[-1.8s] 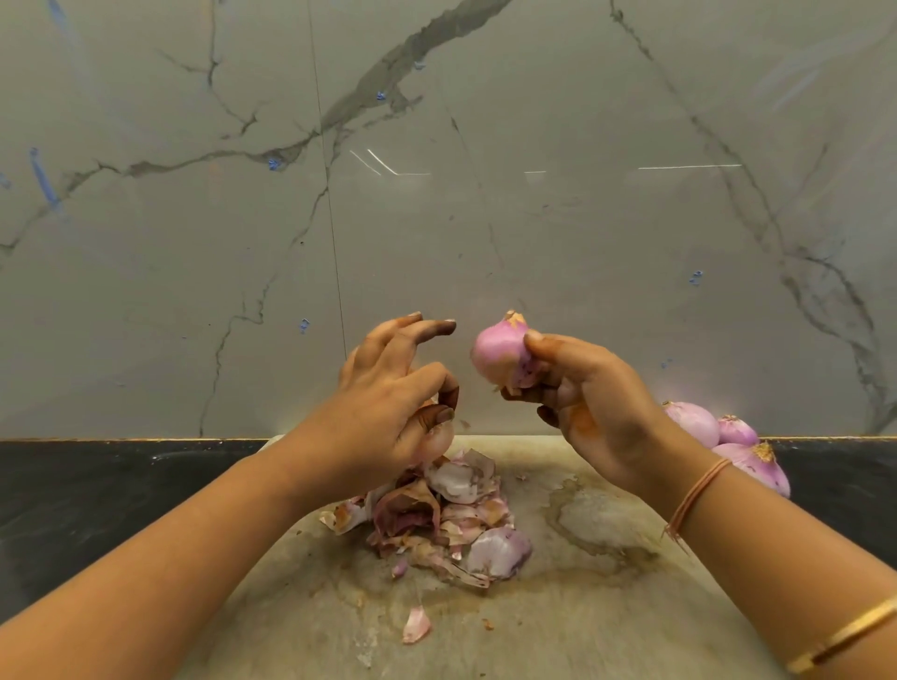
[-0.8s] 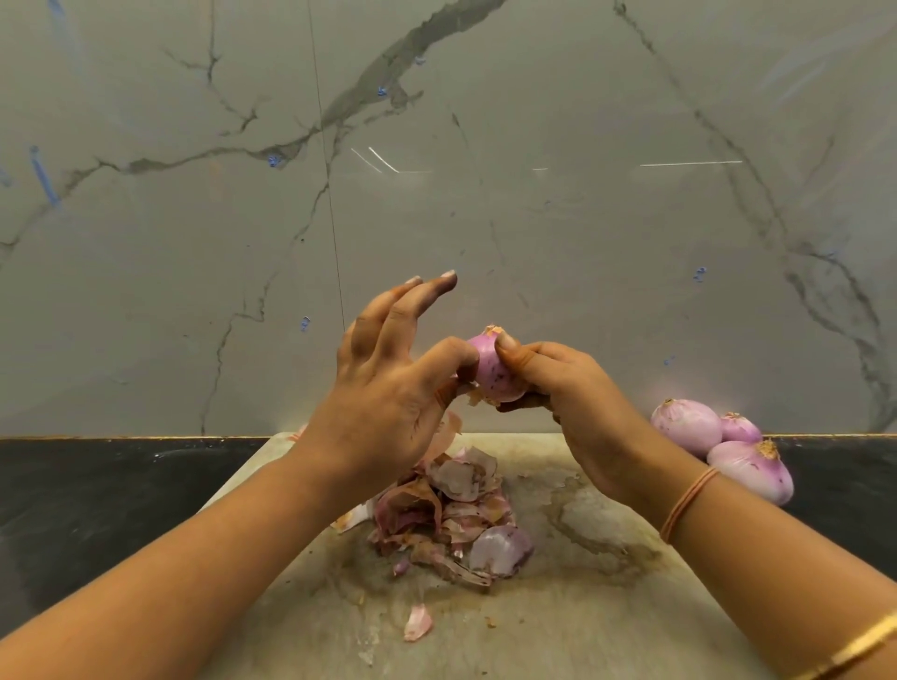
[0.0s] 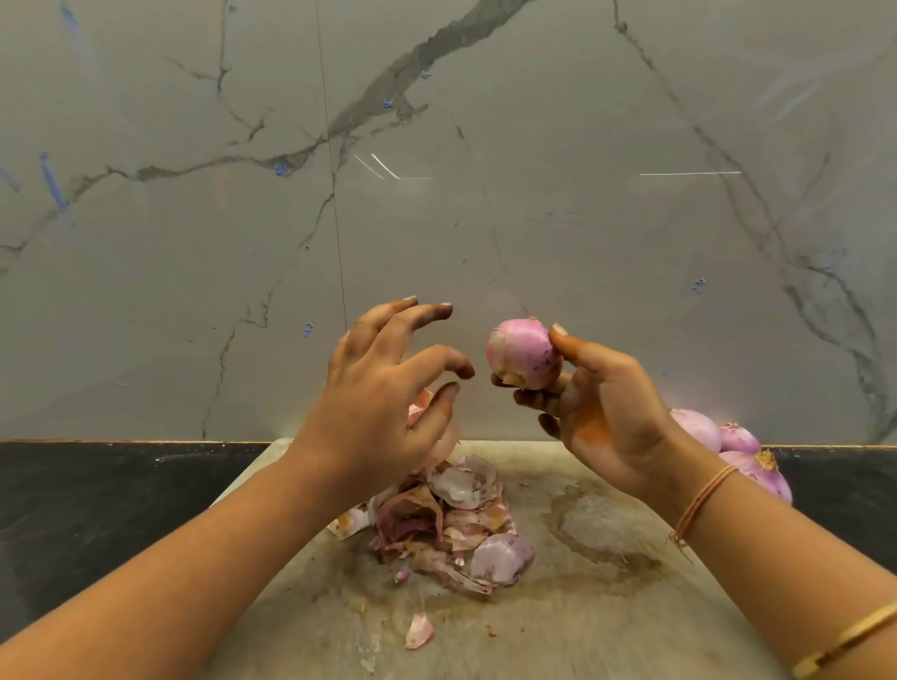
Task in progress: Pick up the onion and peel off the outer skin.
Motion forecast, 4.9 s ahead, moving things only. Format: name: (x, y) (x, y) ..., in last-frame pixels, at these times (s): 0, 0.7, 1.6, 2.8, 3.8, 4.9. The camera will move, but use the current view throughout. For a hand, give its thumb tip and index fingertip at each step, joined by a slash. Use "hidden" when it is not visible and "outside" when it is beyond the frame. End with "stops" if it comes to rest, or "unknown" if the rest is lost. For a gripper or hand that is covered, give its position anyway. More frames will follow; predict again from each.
small red onion: (524, 353) (489, 374) (491, 374) (492, 375) (482, 393) (478, 395)
left hand: (453, 384)/(467, 373) (461, 393)/(472, 359) (472, 392)/(473, 359) (459, 384)/(477, 362) (456, 387)/(465, 341) (459, 385)/(442, 328)
right hand: (547, 333)/(506, 340) (502, 370)/(473, 354) (481, 376)/(469, 367) (510, 350)/(477, 373) (463, 428)/(463, 343) (450, 445)/(463, 360)

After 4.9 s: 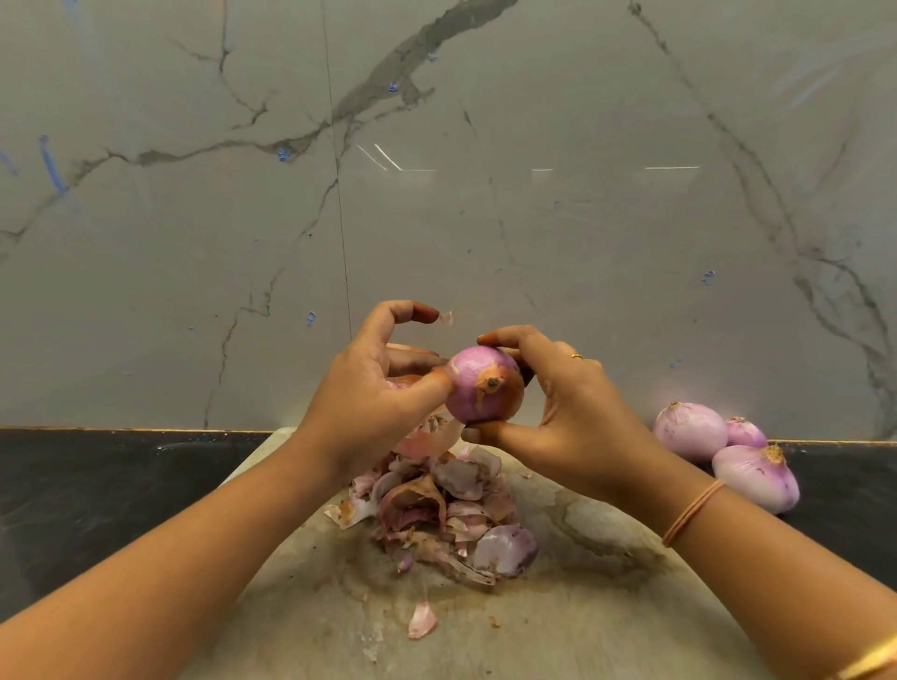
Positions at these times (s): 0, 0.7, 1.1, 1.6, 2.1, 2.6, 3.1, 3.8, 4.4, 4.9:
small red onion: (484, 386) (483, 383) (490, 377) (490, 378) (487, 368) (497, 374) (486, 393) (486, 393) (495, 389) (490, 396)
left hand: (464, 375)/(448, 317) (442, 352)/(436, 324) (432, 349)/(432, 365) (469, 365)/(457, 373) (433, 339)/(427, 354) (417, 339)/(406, 354) (475, 386)/(468, 374) (451, 378)/(456, 382) (469, 380)/(469, 374) (460, 386)/(442, 391)
right hand: (455, 435)/(468, 350) (454, 429)/(471, 344) (467, 420)/(480, 336) (469, 416)/(480, 332) (482, 405)/(474, 313) (472, 416)/(473, 330) (459, 429)/(457, 348) (452, 430)/(458, 350) (454, 420)/(469, 345) (446, 427)/(460, 351)

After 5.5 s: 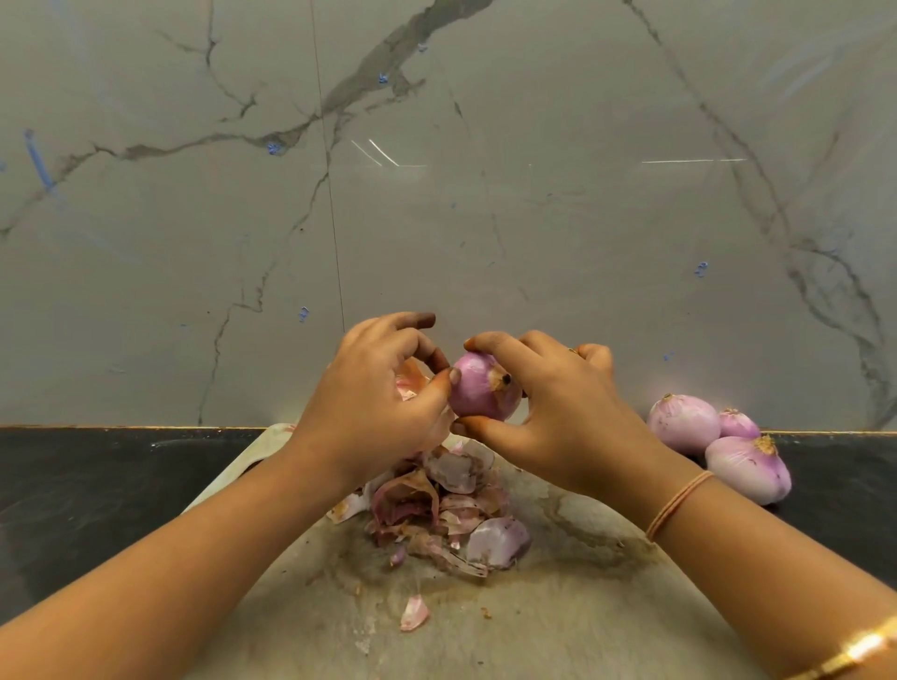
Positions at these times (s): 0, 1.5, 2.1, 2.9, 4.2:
small red onion: (485, 386) (497, 359) (502, 355) (520, 342) (494, 373)
left hand: (460, 370)/(454, 374) (464, 373)/(466, 365) (453, 366)/(455, 327) (472, 386)/(469, 374) (465, 359)/(460, 347)
right hand: (443, 413)/(457, 337) (489, 363)/(469, 334) (496, 361)/(490, 347) (528, 329)/(495, 351) (457, 402)/(475, 320)

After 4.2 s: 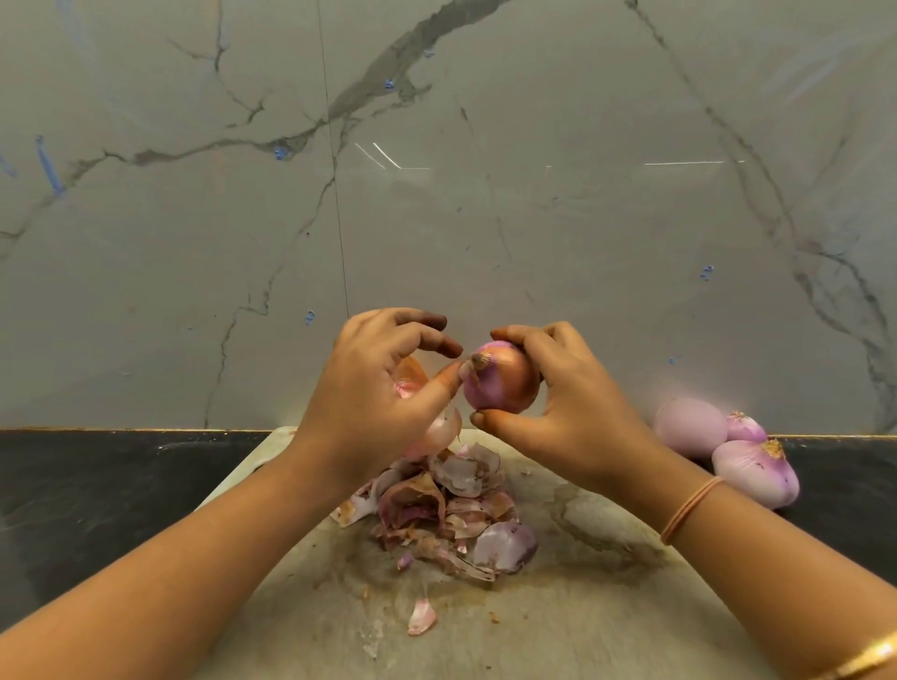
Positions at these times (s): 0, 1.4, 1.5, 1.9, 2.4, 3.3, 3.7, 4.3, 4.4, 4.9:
small red onion: (500, 377) (496, 377) (495, 375) (488, 373) (491, 373) (497, 398) (500, 377) (504, 389) (511, 374) (503, 383)
left hand: (472, 363)/(466, 351) (475, 352)/(478, 340) (464, 351)/(472, 341) (441, 340)/(452, 341) (373, 321)/(382, 329) (459, 390)/(475, 380) (455, 385)/(465, 375) (439, 377)/(444, 369) (401, 347)/(409, 349) (480, 384)/(473, 377)
right hand: (464, 406)/(481, 324) (447, 411)/(472, 331) (449, 411)/(471, 327) (455, 416)/(477, 334) (459, 417)/(477, 331) (465, 420)/(473, 362) (484, 393)/(482, 336) (485, 407)/(477, 349) (496, 392)/(488, 332) (451, 413)/(469, 331)

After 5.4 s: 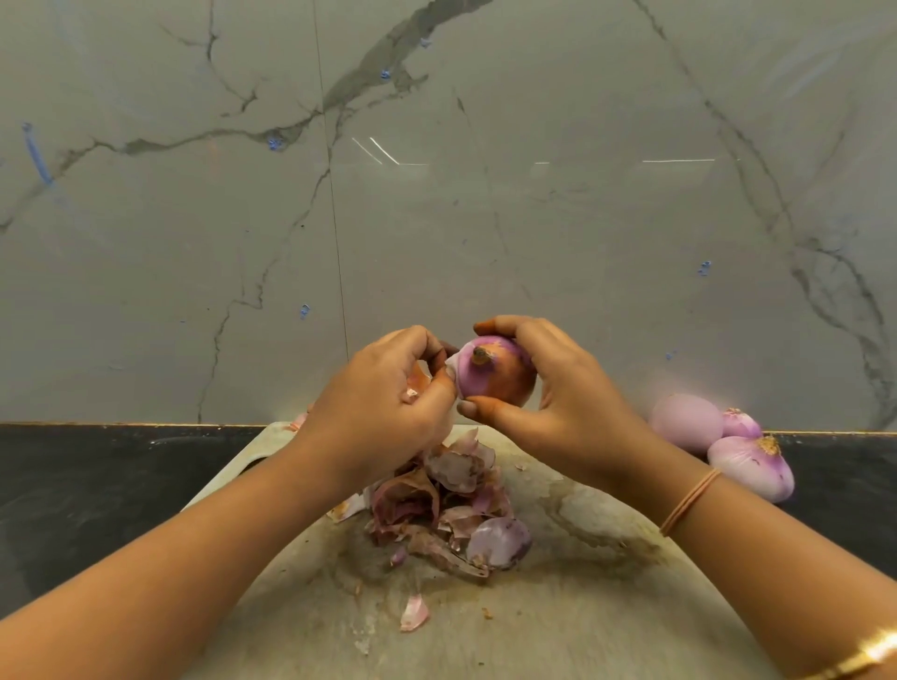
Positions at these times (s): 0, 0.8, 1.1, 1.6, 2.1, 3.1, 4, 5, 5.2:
small red onion: (495, 373) (490, 381) (493, 383) (495, 380) (502, 387) (496, 350) (474, 364) (479, 375) (480, 377)
left hand: (458, 366)/(455, 368) (436, 372)/(422, 375) (429, 367)/(417, 368) (428, 359)/(412, 368) (420, 364)/(430, 359) (467, 364)/(480, 325) (470, 355)/(461, 345) (466, 400)/(487, 349) (458, 399)/(482, 366)
right hand: (448, 401)/(464, 323) (475, 405)/(472, 341) (477, 397)/(473, 352) (490, 393)/(473, 350) (482, 410)/(486, 337) (469, 385)/(496, 319) (449, 418)/(454, 299) (467, 414)/(455, 318) (465, 411)/(459, 317)

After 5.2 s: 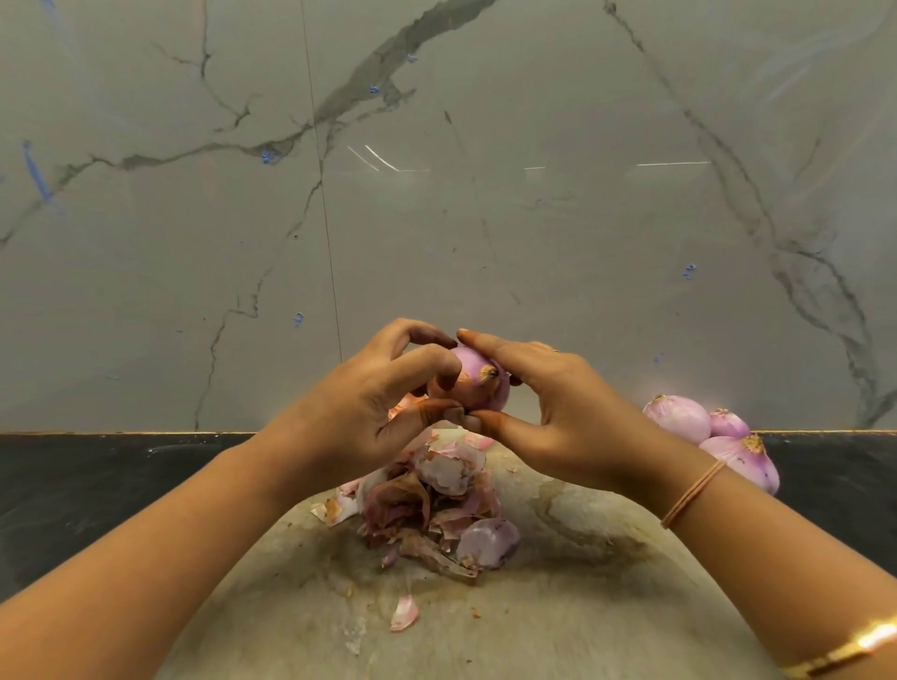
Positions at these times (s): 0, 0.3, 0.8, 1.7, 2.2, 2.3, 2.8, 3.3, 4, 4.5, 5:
small red onion: (469, 381) (467, 386) (472, 383) (484, 381) (485, 372) (486, 369) (466, 392) (468, 393) (470, 398) (465, 400) (470, 387)
left hand: (447, 404)/(470, 370) (453, 406)/(472, 370) (445, 411)/(469, 385) (466, 392)/(458, 383) (421, 353)/(417, 368) (408, 352)/(408, 359) (454, 393)/(468, 360) (462, 393)/(472, 349) (462, 394)/(471, 359) (426, 379)/(459, 363) (440, 366)/(450, 367)
right hand: (455, 415)/(448, 323) (457, 419)/(444, 329) (456, 420)/(443, 334) (455, 423)/(470, 349) (466, 414)/(475, 336) (467, 414)/(473, 332) (465, 431)/(454, 351) (455, 432)/(454, 355) (462, 435)/(459, 362) (452, 438)/(453, 362) (469, 430)/(463, 350)

